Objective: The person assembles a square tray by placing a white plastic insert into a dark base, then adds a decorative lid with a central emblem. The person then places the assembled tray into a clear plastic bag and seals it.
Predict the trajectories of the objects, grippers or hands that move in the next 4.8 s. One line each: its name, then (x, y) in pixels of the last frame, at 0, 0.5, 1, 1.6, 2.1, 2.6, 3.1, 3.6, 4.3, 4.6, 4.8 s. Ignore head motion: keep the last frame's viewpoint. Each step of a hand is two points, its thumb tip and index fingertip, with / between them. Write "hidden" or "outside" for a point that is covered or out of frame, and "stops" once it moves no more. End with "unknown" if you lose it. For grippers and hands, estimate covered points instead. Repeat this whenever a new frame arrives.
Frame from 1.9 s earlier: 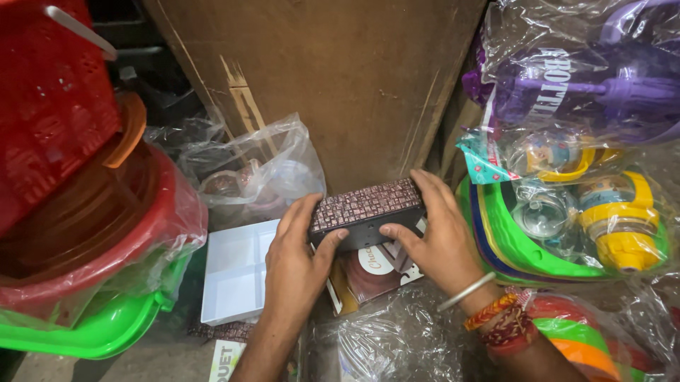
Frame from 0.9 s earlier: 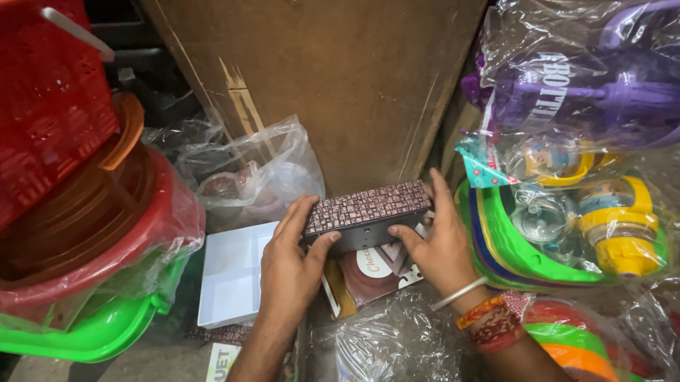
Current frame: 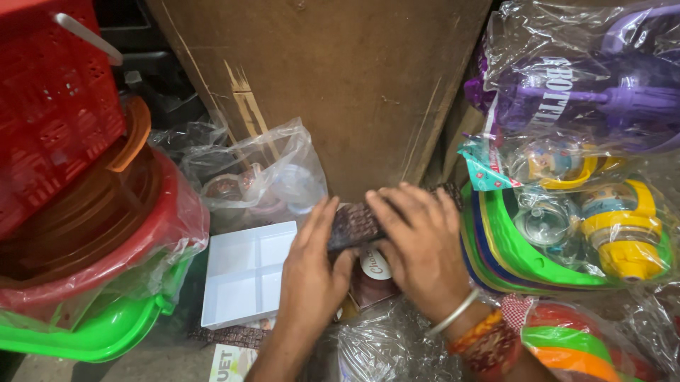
dark square tray base: (359, 225) (367, 219) (370, 215) (384, 224) (377, 240) (375, 239) (374, 245) (369, 247) (370, 246) stops
white four-compartment insert: (249, 273) (249, 273) (249, 273) (249, 273) (249, 273) (249, 273) (249, 273) (256, 271) (278, 258) (314, 242) (334, 235)
left hand: (347, 252)/(331, 199) (322, 248)/(311, 200) (344, 231)/(301, 194) (316, 222)/(318, 216) (337, 256)/(315, 221) (355, 268)/(326, 220) (372, 257)/(338, 219) (273, 265)/(280, 245) (270, 258)/(279, 255) (321, 252)/(321, 236) (341, 243)/(340, 226)
right hand: (380, 242)/(372, 193) (373, 241)/(368, 198) (398, 230)/(430, 182) (436, 214)/(415, 206) (422, 225)/(416, 219) (419, 233)/(415, 223) (416, 239)/(417, 225) (411, 243)/(414, 226) (386, 240)/(390, 224) (359, 255)/(364, 235) (382, 237)/(384, 226)

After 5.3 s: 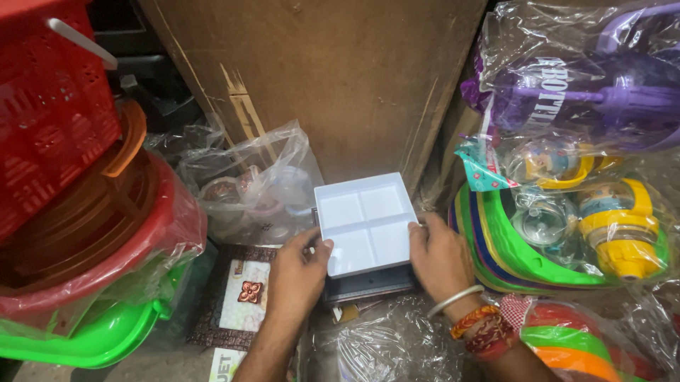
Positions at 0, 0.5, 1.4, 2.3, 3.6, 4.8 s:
white four-compartment insert: (367, 224) (367, 243) (363, 248) (371, 263) (371, 263) hidden
decorative lid with flower emblem: (250, 293) (250, 293) (250, 293) (260, 296) (361, 223) (366, 243)
left hand: (327, 244)/(318, 231) (331, 260)/(324, 246) (334, 273)/(328, 255) (256, 281)/(251, 272) (324, 246)/(310, 228) (334, 266)/(318, 251)
right hand: (415, 223)/(418, 219) (410, 248)/(414, 239) (391, 262)/(395, 242) (385, 271)/(388, 252) (406, 231)/(407, 214) (400, 254)/(413, 230)

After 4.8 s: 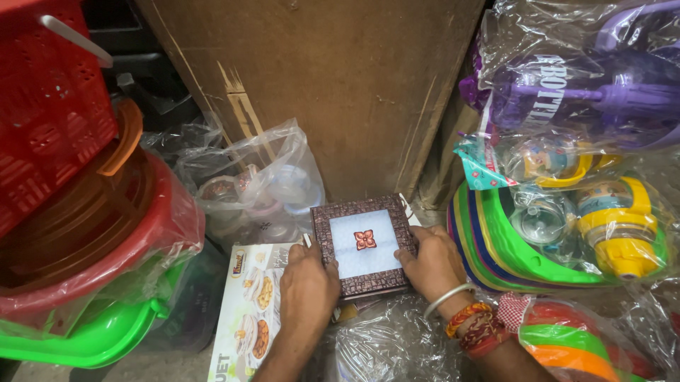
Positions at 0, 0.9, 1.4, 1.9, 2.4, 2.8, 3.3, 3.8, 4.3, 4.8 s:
dark square tray base: (365, 253) (366, 253) (366, 253) (366, 251) (365, 251) (365, 256) (350, 271) (358, 273) (365, 264) (361, 264)
decorative lid with flower emblem: (364, 242) (365, 243) (364, 243) (364, 242) (364, 243) (362, 244) (351, 262) (361, 263) (374, 251) (370, 251)
left hand: (333, 264)/(317, 250) (334, 266)/(317, 240) (338, 268)/(317, 240) (338, 271)/(318, 238) (341, 254)/(327, 238) (316, 236)/(312, 242) (290, 221)/(317, 227) (303, 225)/(310, 236) (320, 230)/(329, 219) (309, 226)/(325, 223)
right hand: (399, 253)/(413, 228) (398, 255)/(406, 225) (400, 254)/(408, 222) (397, 255)/(407, 225) (396, 248)/(412, 229) (399, 236)/(403, 227) (390, 247)/(387, 222) (398, 232)/(396, 223) (411, 229)/(400, 229) (401, 237)/(401, 234)

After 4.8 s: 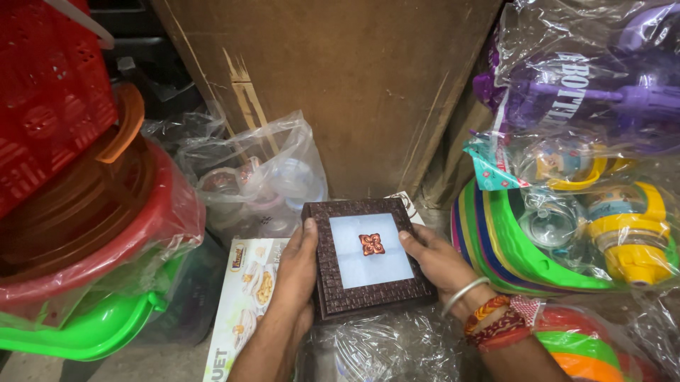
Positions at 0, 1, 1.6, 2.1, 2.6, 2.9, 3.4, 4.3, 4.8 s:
decorative lid with flower emblem: (371, 247) (373, 247) (375, 237) (385, 234) (377, 242) (379, 238) (370, 249) stops
left hand: (310, 221)/(325, 217) (339, 250)/(327, 226) (302, 229)/(318, 225) (310, 234)/(322, 236) (332, 247)/(328, 240) (330, 248)/(325, 241) (331, 255)/(324, 241) (328, 255)/(319, 242) (325, 256)/(319, 246)
right hand: (402, 234)/(402, 231) (366, 254)/(380, 228) (366, 238)/(378, 222) (392, 242)/(382, 220) (385, 254)/(375, 231) (390, 243)/(376, 229) (382, 253)/(368, 239) (392, 256)/(389, 226) (409, 252)/(425, 230)

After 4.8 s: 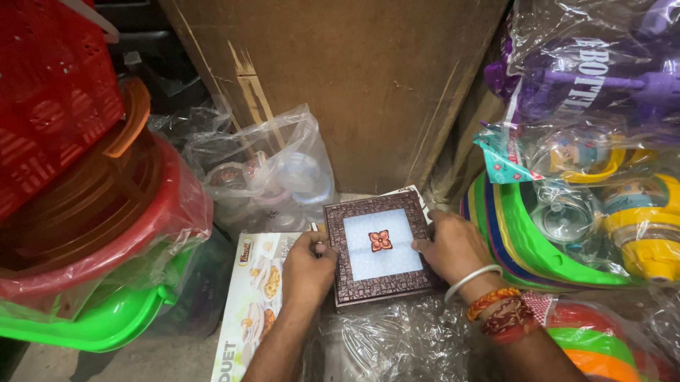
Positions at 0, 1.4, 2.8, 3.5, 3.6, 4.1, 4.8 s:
dark square tray base: (380, 253) (377, 258) (374, 241) (365, 247) (367, 248) (364, 250) (373, 249)
decorative lid with flower emblem: (380, 243) (370, 231) (371, 228) (368, 232) (372, 235) (380, 227) (389, 234)
left hand: (332, 250)/(326, 240) (332, 239)/(328, 228) (313, 214)/(336, 217) (309, 224)/(339, 224) (312, 223)/(338, 220) (315, 221)/(338, 219) (319, 220)/(349, 226)
right hand: (417, 246)/(433, 224) (417, 227)/(417, 228) (412, 211)/(420, 199) (385, 232)/(394, 195) (376, 249)/(375, 208) (387, 236)/(377, 208) (400, 251)/(379, 234)

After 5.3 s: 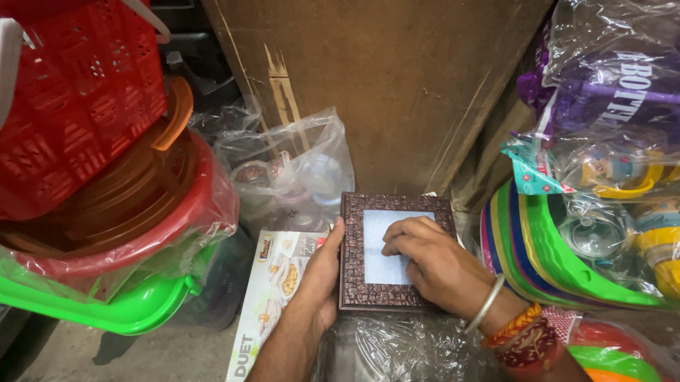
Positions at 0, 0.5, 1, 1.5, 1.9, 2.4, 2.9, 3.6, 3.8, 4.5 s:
dark square tray base: (395, 255) (395, 253) (393, 246) (390, 241) (401, 214) (401, 214) (408, 206) (418, 201) (421, 200) (414, 210)
decorative lid with flower emblem: (398, 246) (396, 240) (392, 233) (388, 227) (418, 193) (417, 193) (427, 185) (443, 179) (446, 179) (436, 192)
clear plastic bag: (404, 346) (404, 346) (404, 346) (404, 346) (404, 346) (404, 337) (313, 263) (349, 239) (331, 218) (341, 261)
left hand: (339, 220)/(370, 230) (333, 221)/(364, 226) (338, 214)/(357, 212) (326, 207)/(354, 212) (344, 259)/(337, 262) (359, 304)/(351, 304) (300, 212)/(287, 189) (374, 273)/(373, 245) (334, 246)/(343, 233) (430, 302)/(420, 289)
right hand: (410, 267)/(388, 255) (423, 232)/(417, 200) (433, 216)/(432, 206) (423, 219)/(423, 196) (452, 200)/(431, 199) (451, 203)/(427, 203) (459, 198)/(430, 197) (473, 197)/(450, 194) (474, 198)/(452, 195) (460, 209)/(439, 205)

